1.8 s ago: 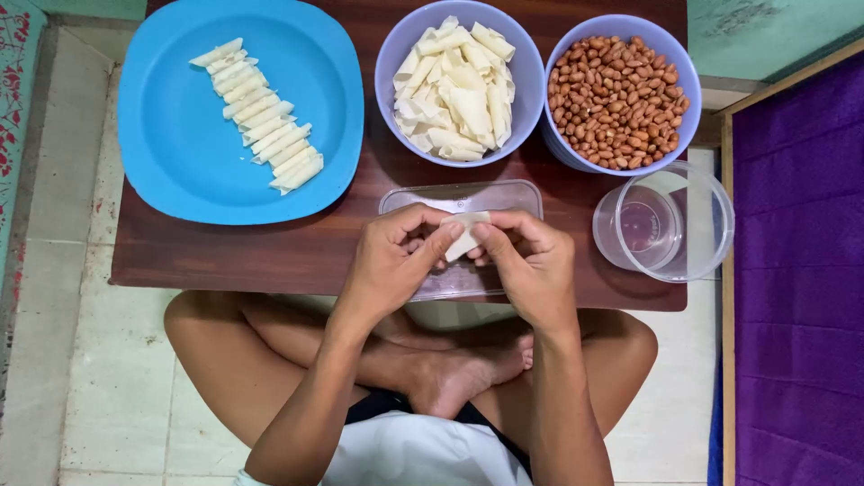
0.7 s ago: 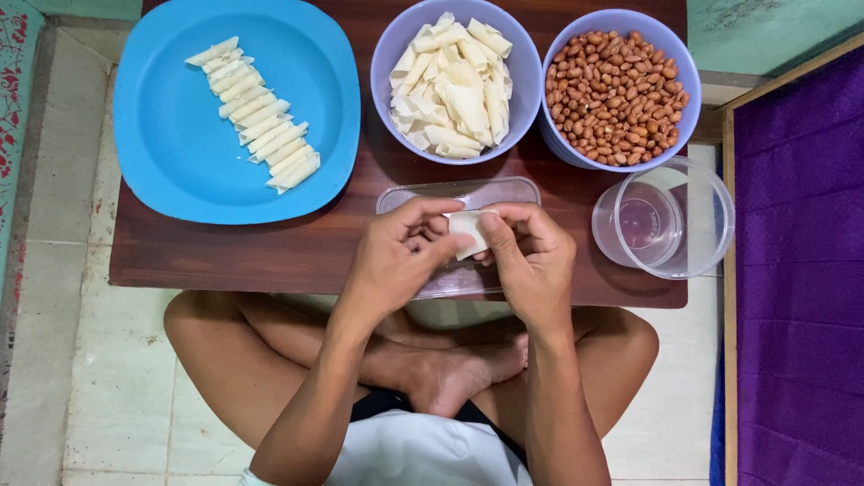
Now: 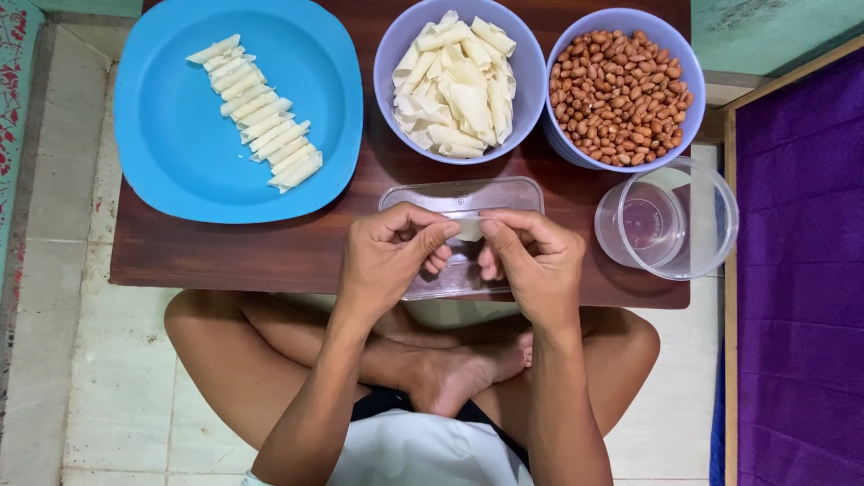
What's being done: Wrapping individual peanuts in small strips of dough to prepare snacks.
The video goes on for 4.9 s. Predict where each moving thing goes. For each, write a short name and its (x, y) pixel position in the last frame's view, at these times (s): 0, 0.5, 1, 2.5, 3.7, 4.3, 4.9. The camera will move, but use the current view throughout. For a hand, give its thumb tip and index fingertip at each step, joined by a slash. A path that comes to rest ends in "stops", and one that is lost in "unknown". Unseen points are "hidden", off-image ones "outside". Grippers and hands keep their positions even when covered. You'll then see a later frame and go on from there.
small white dough wrapper: (468, 228) (462, 234) (470, 235) (478, 244) (454, 241) (465, 228) (469, 233)
left hand: (452, 230)/(450, 227) (456, 236)/(453, 203) (458, 238)/(459, 224) (465, 243)/(475, 242) (434, 208)/(442, 226) (450, 227)/(467, 211) (454, 225)/(460, 218)
right hand: (487, 225)/(483, 217) (484, 231)/(487, 215) (492, 226)/(503, 209) (493, 220)/(481, 228) (452, 249)/(460, 234) (473, 250)/(477, 227) (464, 245)/(474, 209)

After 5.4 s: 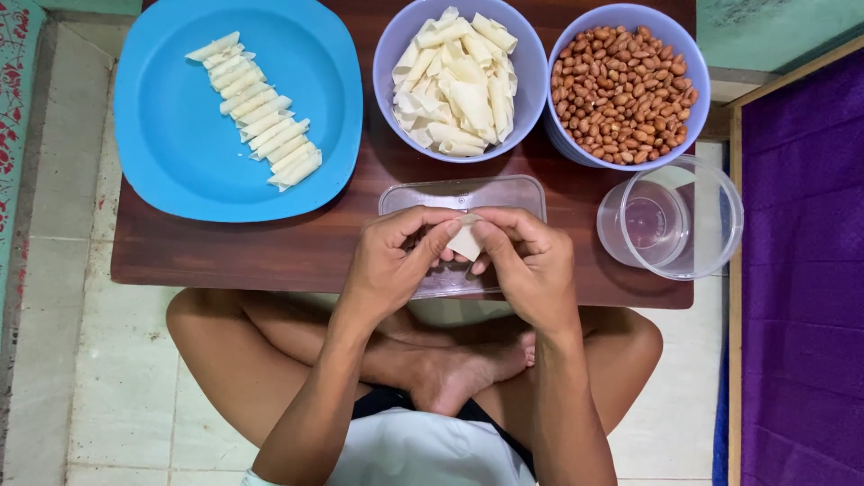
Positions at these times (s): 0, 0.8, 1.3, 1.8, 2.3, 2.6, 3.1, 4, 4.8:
small white dough wrapper: (466, 239) (464, 242) (469, 240) (473, 248) (470, 237) (474, 230) (475, 242) (473, 220) (470, 227)
left hand: (458, 228)/(470, 219) (467, 237)/(466, 210) (457, 230)/(460, 220) (464, 236)/(471, 232) (486, 257)/(477, 245) (487, 263)/(481, 225) (467, 233)/(471, 228) (447, 214)/(456, 213) (452, 242)/(453, 234)
right hand: (480, 228)/(472, 213) (478, 224)/(467, 228) (487, 220)/(477, 223) (477, 222)/(475, 225) (483, 221)/(483, 220) (493, 218)/(493, 214) (489, 223)/(486, 221) (495, 219)/(500, 204) (473, 261)/(474, 250)

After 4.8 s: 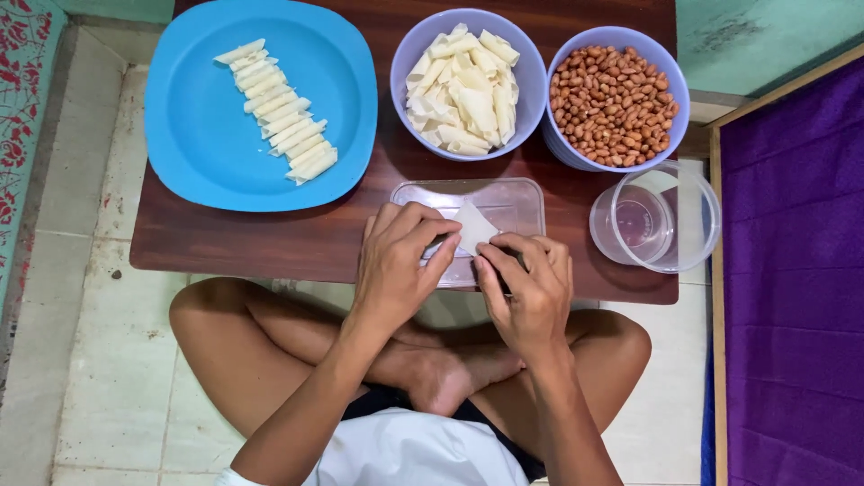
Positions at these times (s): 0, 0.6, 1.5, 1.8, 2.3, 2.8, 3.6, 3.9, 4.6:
small white dough wrapper: (473, 227) (467, 243) (467, 243) (467, 243) (467, 243) (467, 245) (464, 234) stops
left hand: (459, 237)/(459, 230) (576, 125)/(591, 120) (507, 220)/(520, 206) (454, 268)/(464, 258) (458, 283)/(470, 278) (464, 291)/(465, 277) (466, 270)/(463, 272) (463, 267)/(460, 267) (465, 263)/(462, 261)
right hand: (478, 256)/(479, 246) (620, 151)/(605, 137) (533, 254)/(527, 249) (481, 274)/(471, 268) (486, 280)/(475, 276) (493, 281)/(493, 272) (481, 265)/(474, 243) (478, 272)/(467, 253) (479, 263)/(469, 264)

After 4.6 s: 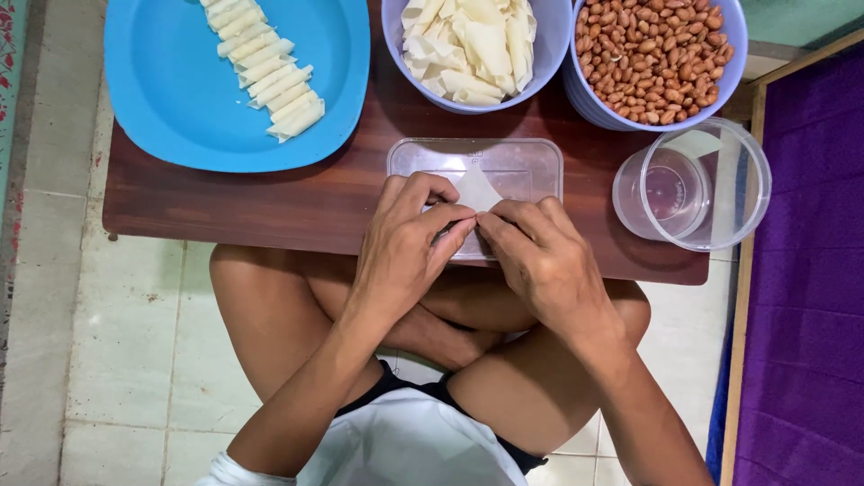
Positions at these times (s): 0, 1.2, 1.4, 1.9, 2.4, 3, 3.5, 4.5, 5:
right hand: (492, 221)/(480, 222) (490, 212)/(483, 217) (491, 212)/(484, 216) (489, 205)/(488, 212) (486, 205)/(488, 213) (487, 207)/(487, 209) (488, 202)/(489, 208) (496, 208)/(487, 205) (490, 211)/(482, 208)

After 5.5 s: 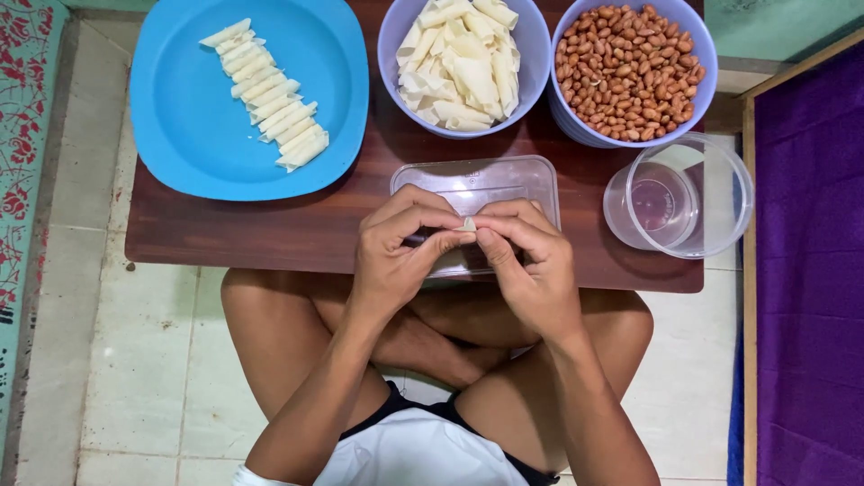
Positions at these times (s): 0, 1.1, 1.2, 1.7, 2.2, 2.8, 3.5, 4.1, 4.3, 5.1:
small white dough wrapper: (467, 225) (463, 249) (463, 254) (458, 253) (465, 254) (457, 251) (452, 245) (447, 233) (447, 233) (431, 217)
left hand: (472, 233)/(465, 228) (491, 274)/(475, 224) (492, 280)/(478, 231) (473, 261)/(472, 247) (467, 265)/(464, 251) (458, 261)/(460, 245) (459, 255)/(459, 238) (453, 245)/(455, 229) (453, 243)/(457, 229) (427, 229)/(429, 215)
right hand: (479, 228)/(464, 227) (476, 255)/(445, 254) (474, 258)/(448, 263) (476, 252)/(461, 267) (473, 261)/(468, 249) (477, 251)/(473, 242) (473, 252)/(468, 238) (468, 245)/(465, 232) (466, 242)/(463, 231) (457, 224)/(457, 204)

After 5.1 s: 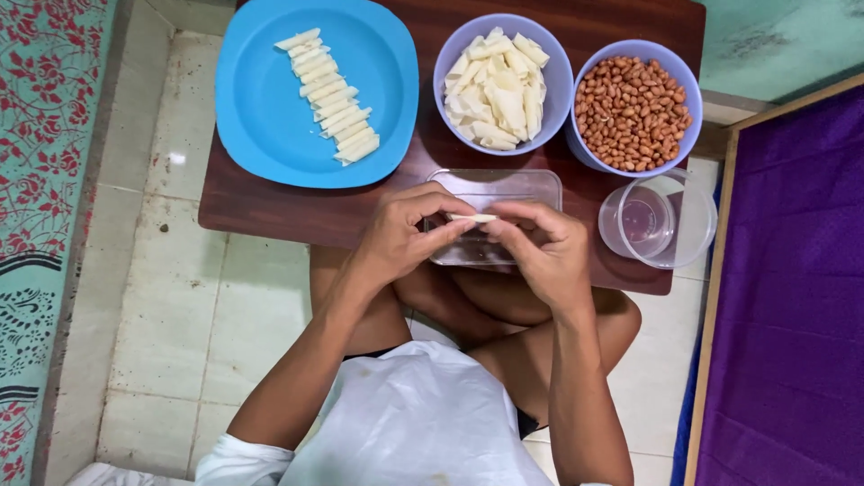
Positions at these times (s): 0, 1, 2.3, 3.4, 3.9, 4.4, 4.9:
small white dough wrapper: (474, 217) (517, 234) (505, 234) (497, 229) (505, 227) (531, 233) (451, 211)
left hand: (472, 226)/(474, 216) (514, 241)/(515, 229) (506, 235)/(512, 228) (506, 236)/(514, 216) (494, 224)/(503, 222) (512, 246)/(512, 251) (463, 224)/(460, 214)
right hand: (492, 225)/(494, 209) (508, 240)/(511, 231) (515, 241)/(508, 232) (506, 231)/(510, 226) (510, 229)/(515, 227) (527, 238)/(520, 236) (457, 222)/(461, 215)

